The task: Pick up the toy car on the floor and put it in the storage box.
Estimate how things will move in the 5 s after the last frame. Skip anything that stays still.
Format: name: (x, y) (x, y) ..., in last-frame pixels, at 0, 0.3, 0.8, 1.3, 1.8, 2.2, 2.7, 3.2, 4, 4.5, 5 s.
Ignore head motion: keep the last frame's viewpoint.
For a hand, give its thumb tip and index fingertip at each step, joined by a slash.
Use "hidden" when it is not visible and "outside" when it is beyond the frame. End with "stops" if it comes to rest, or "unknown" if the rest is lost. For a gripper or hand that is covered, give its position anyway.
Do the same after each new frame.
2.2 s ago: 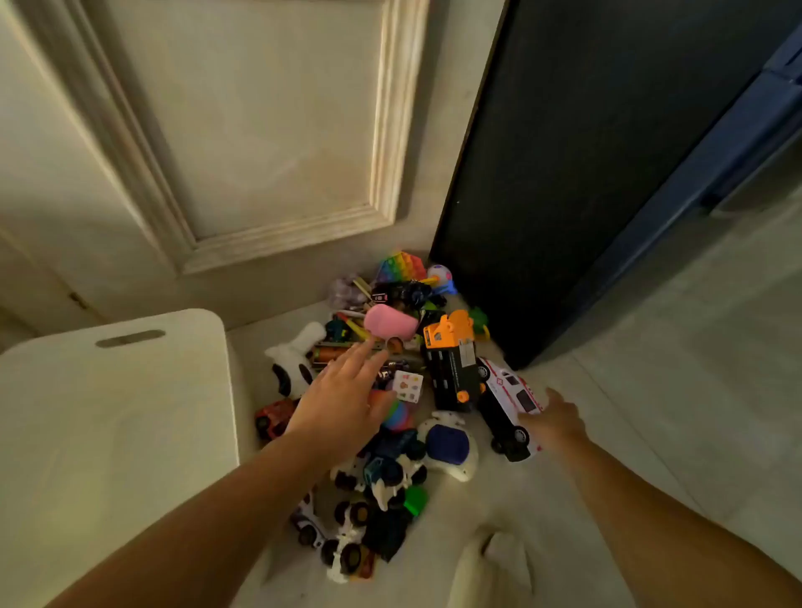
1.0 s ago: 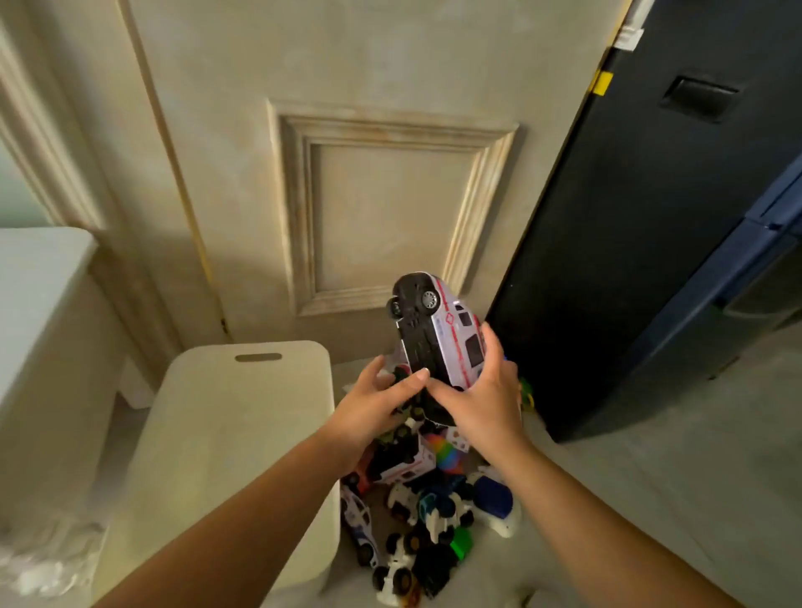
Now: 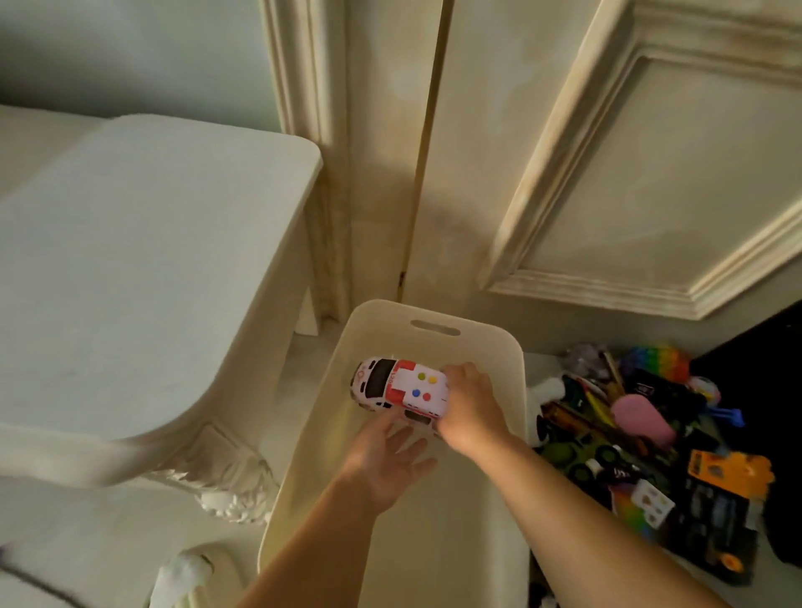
large white toy ambulance: (401, 387) (409, 387) (424, 393) stops
orange and black toy truck: (722, 511) (722, 511) (722, 511) (722, 511) (715, 505) (736, 439) (576, 411) (410, 454) (431, 444) stops
left hand: (409, 409)/(417, 409) (407, 402)/(416, 401) (452, 401)/(467, 402) (666, 463)/(664, 454) (660, 476)/(655, 465) (700, 469)/(665, 436) (592, 498)/(570, 436) (400, 468)/(409, 471) (440, 445)/(430, 445) (524, 416)/(527, 430) (611, 508)/(612, 442)
right hand: (438, 417)/(440, 379) (449, 400)/(445, 365) (464, 386)/(473, 340) (759, 498)/(768, 484) (705, 528)/(728, 509) (757, 466)/(743, 436) (588, 440)/(559, 411) (422, 434)/(417, 422) (565, 380)/(557, 360) (634, 484)/(642, 485) (592, 492)/(614, 499)

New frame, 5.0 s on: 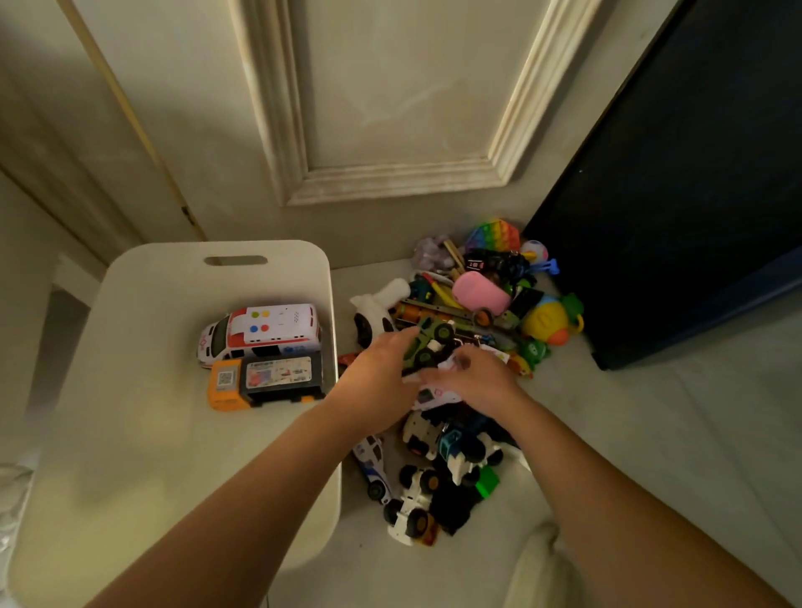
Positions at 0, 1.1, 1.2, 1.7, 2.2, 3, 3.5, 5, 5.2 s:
small white toy ambulance: (432, 391) (308, 305) (298, 300) (66, 301) (169, 472) (273, 436) (266, 443) stops
olive green toy truck: (430, 343) (414, 331) (418, 307) (262, 275) (225, 469) (301, 413) (307, 427) stops
orange toy school bus: hidden (427, 386) (427, 386) (427, 386) (427, 386) (427, 386) (427, 386) (374, 318) (338, 302)
left hand: (424, 379)/(421, 319) (296, 284)/(313, 290) (285, 283)/(307, 288) outside/(59, 302) (158, 460)/(155, 462) (269, 422)/(268, 415) (253, 351)/(265, 343) (397, 312)/(380, 305) (355, 290)/(356, 290)
right hand: (418, 370)/(445, 370) (396, 352)/(411, 311) (393, 330)/(414, 289) (262, 216)/(241, 234) (223, 431)/(229, 440) (296, 441)/(318, 419) (296, 367)/(290, 358) (395, 273)/(371, 284) (377, 328)/(374, 334)

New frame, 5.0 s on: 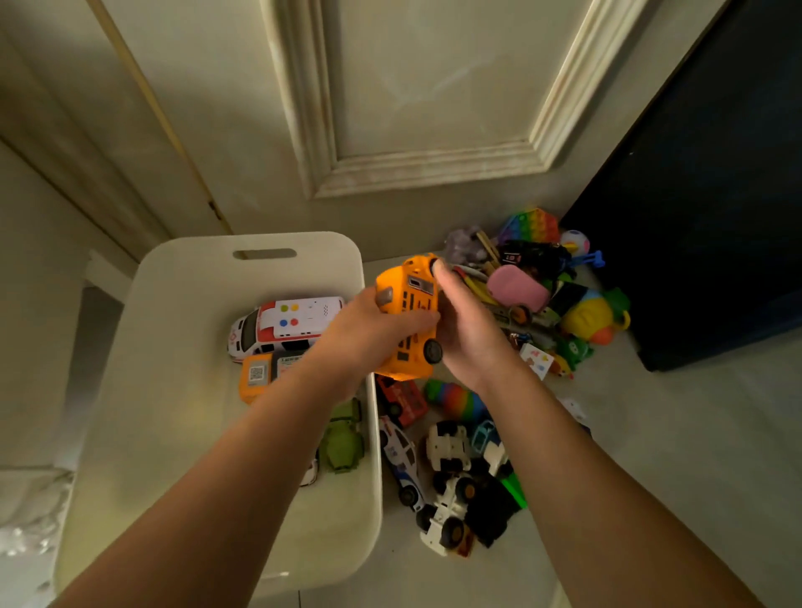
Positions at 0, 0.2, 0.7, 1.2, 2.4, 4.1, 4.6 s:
orange toy school bus: (407, 317) (370, 301) (356, 299) (190, 296) (227, 434) (213, 424) (213, 424)
red toy bus: (401, 399) (401, 399) (400, 366) (420, 288) (256, 458) (248, 442) (247, 440)
left hand: (437, 314)/(417, 305) (391, 291)/(391, 290) (369, 288)/(365, 285) (220, 333)/(214, 283) (228, 444)/(199, 443) (188, 453)/(196, 436) unknown
right hand: (432, 270)/(405, 282) (410, 327)/(406, 333) (394, 390)/(409, 366) (423, 270)/(404, 260) (246, 450)/(258, 436) (234, 473)/(240, 413) (261, 488)/(243, 418)

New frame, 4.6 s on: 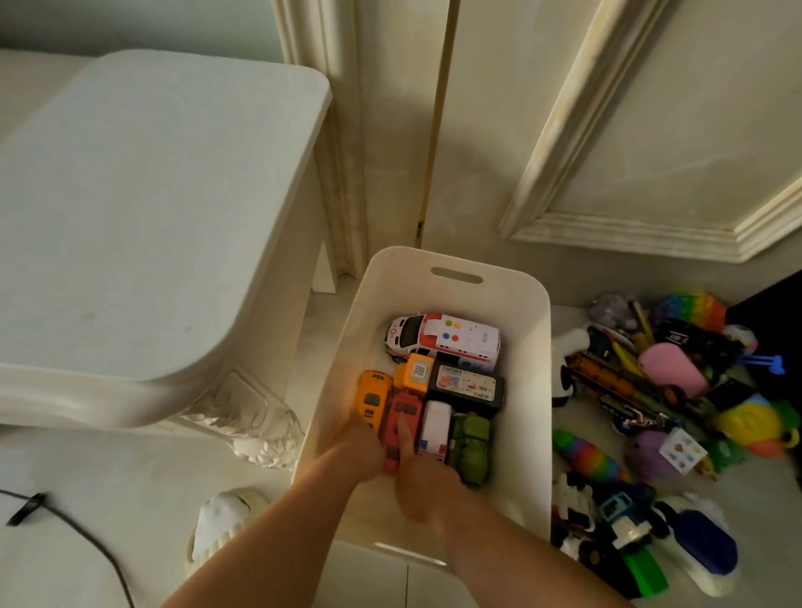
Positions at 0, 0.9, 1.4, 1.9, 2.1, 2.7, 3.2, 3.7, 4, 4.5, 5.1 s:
blue toy truck: (624, 516) (624, 516) (624, 516) (628, 505) (629, 484) (554, 377) (434, 452) (437, 510) stops
white toy police car: (536, 513) (536, 513) (536, 513) (536, 513) (536, 513) (525, 494) (529, 487) (526, 471) (521, 487) (611, 399) (354, 477)
right hand: (410, 477)/(404, 409) (569, 401)/(546, 387) (664, 517)/(668, 500) (639, 512)/(651, 495) (670, 506)/(651, 475) (515, 499)/(535, 466) (498, 503)/(517, 448) (492, 497)/(516, 452) (495, 499)/(517, 456) (618, 398)/(598, 369) (367, 497)/(362, 447)

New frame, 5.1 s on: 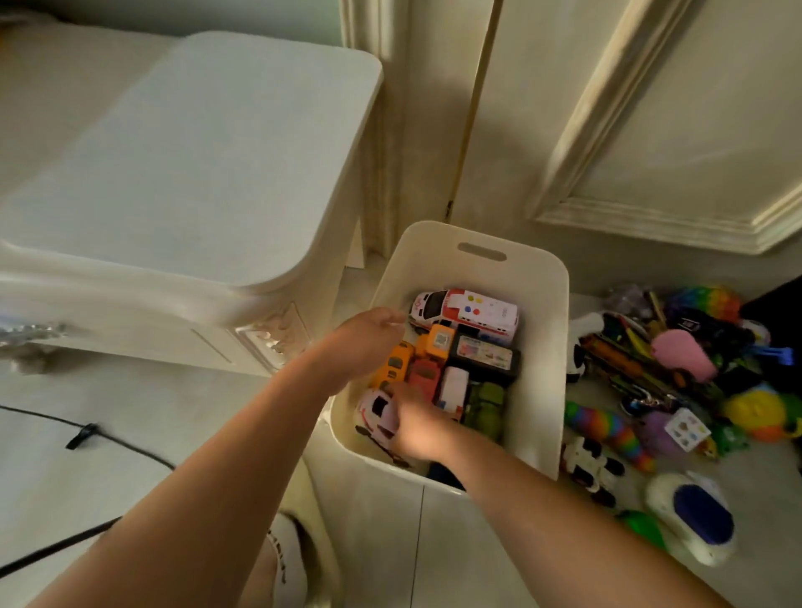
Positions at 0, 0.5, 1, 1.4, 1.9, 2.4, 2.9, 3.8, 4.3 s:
white toy police car: (380, 424) (398, 445) stops
red and white toy truck: (591, 470) (591, 470) (591, 470) (579, 458) (633, 431) (641, 416) (669, 408) (595, 329) (401, 291)
yellow and white toy truck: (559, 533) (559, 533) (559, 533) (559, 533) (559, 533) (559, 527) (673, 449) (643, 359) (430, 311)
green and black toy truck: (640, 528) (640, 528) (640, 528) (640, 528) (640, 528) (640, 528) (640, 528) (659, 448) (480, 345)
left hand: (400, 323)/(409, 312) (428, 339)/(439, 330) (612, 360)/(623, 353) (624, 402)/(613, 379) (669, 443)/(660, 430) (680, 424)/(648, 405) (695, 394)/(691, 418) (608, 302)/(615, 322) (412, 265)/(436, 275)
right hand: (390, 442)/(386, 401) (405, 393)/(392, 388) (622, 418)/(617, 400) (572, 462)/(585, 431) (644, 403)/(612, 405) (559, 502)/(584, 498) (677, 390)/(666, 400) (651, 414)/(654, 405) (470, 324)/(490, 312)

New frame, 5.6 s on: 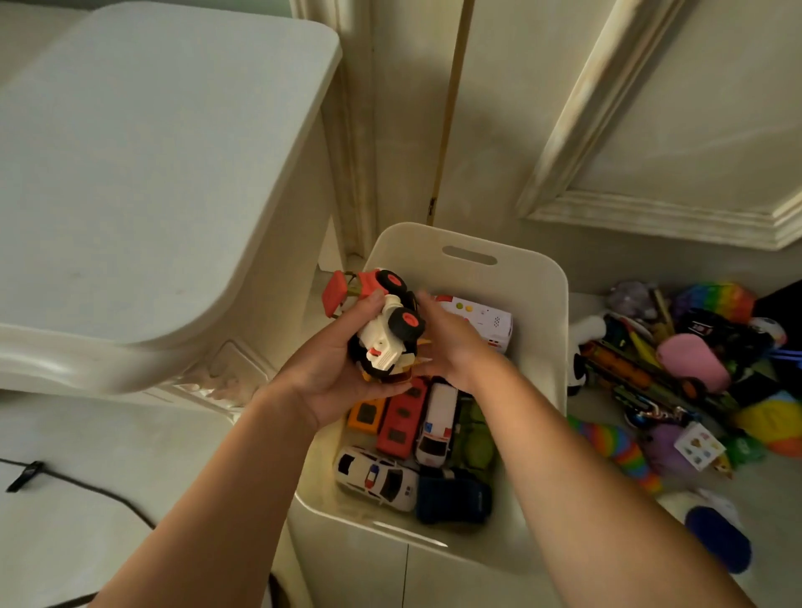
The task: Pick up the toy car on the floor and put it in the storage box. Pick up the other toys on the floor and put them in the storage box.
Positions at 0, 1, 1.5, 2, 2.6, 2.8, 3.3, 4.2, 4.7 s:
red and white toy truck: (378, 321) (371, 315) (363, 315) (369, 321) (422, 375) (412, 383) (413, 388) (469, 457) hidden
yellow and white toy truck: (401, 357) (366, 382) (388, 366) (373, 377) (388, 361) (386, 357) (384, 359) hidden hidden
left hand: (389, 303)/(412, 306) (386, 294)/(389, 294) (381, 294)/(384, 295) (389, 305)/(390, 303) (394, 359)/(401, 347) (389, 364)/(391, 340) (375, 377)/(381, 340) (649, 367)/(663, 358) (714, 401)/(718, 405)
right hand: (403, 306)/(386, 323) (370, 370)/(374, 359) (381, 383)/(388, 366) (386, 382)/(377, 360) (441, 358)/(431, 357) (417, 361)/(425, 356) (411, 389)/(416, 382) (677, 360)/(654, 340) (780, 485)/(739, 450)

